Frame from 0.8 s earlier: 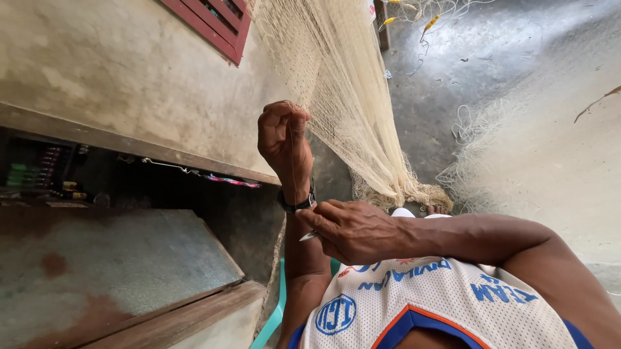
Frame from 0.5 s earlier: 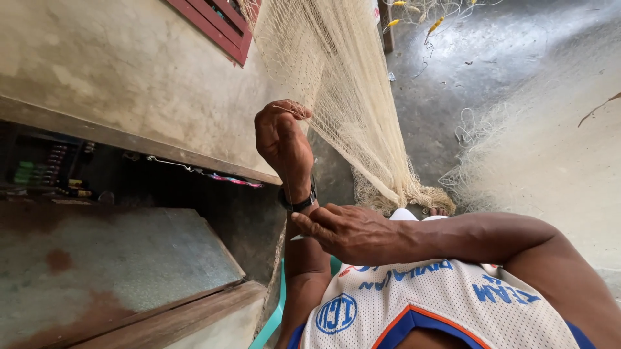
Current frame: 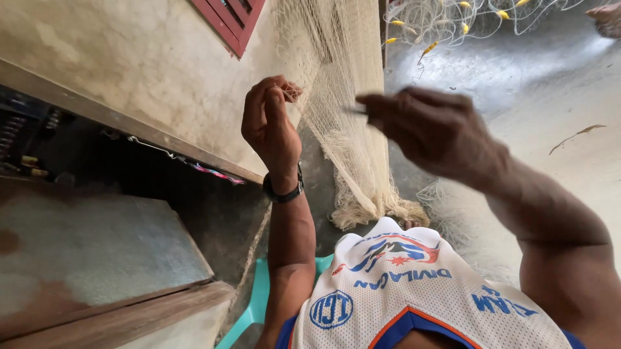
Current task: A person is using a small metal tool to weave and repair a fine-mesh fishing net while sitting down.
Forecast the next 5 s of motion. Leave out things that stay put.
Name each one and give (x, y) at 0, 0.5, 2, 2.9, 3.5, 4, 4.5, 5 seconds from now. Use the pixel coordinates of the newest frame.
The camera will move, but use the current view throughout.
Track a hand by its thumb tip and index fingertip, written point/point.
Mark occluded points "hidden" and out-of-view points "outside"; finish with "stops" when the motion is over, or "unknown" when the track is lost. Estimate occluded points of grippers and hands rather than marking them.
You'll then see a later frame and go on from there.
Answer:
small metal netting needle: (359, 111) (311, 81) (335, 100) (297, 167) (372, 89) (389, 106) (432, 115) (421, 75)
cream fine-mesh fishing net: (349, 121) (332, 131) (344, 158) (363, 113) (366, 112) (367, 95) (360, 98) (358, 118)
left hand: (273, 93)/(280, 85) (272, 103)/(281, 87) (329, 105)/(338, 89) (329, 98)/(348, 85) (322, 89)/(338, 76) (316, 91)/(330, 77) (332, 90)/(313, 79) (326, 83)/(319, 79)
right hand: (368, 132)/(351, 118) (331, 65)/(318, 70) (322, 109)/(312, 110) (294, 262)/(279, 242) (383, 100)/(376, 81) (373, 121)/(369, 83) (379, 120)/(367, 118) (359, 89)/(347, 89)

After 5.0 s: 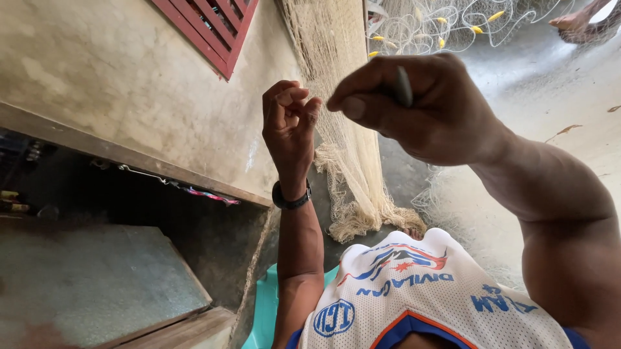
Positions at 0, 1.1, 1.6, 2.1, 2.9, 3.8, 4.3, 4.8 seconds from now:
small metal netting needle: (404, 87) (388, 87) (302, 248) (344, 106) (360, 132) (358, 91) stops
cream fine-mesh fishing net: (347, 131) (367, 200) (347, 108) (340, 133) (353, 151) (342, 131) stops
left hand: (315, 100)/(307, 97) (312, 114)/(302, 124) (276, 112)/(288, 110) (262, 114)/(274, 109) (290, 115)/(303, 113) (296, 108)/(311, 104) (297, 108)/(312, 105) (301, 108)/(315, 102)
right hand: (346, 104)/(335, 105) (320, 121)/(313, 129) (303, 269)/(278, 209) (344, 116)/(339, 94) (337, 133)/(334, 120) (345, 95)/(348, 89) (346, 98)/(349, 92) (347, 98)/(351, 93)

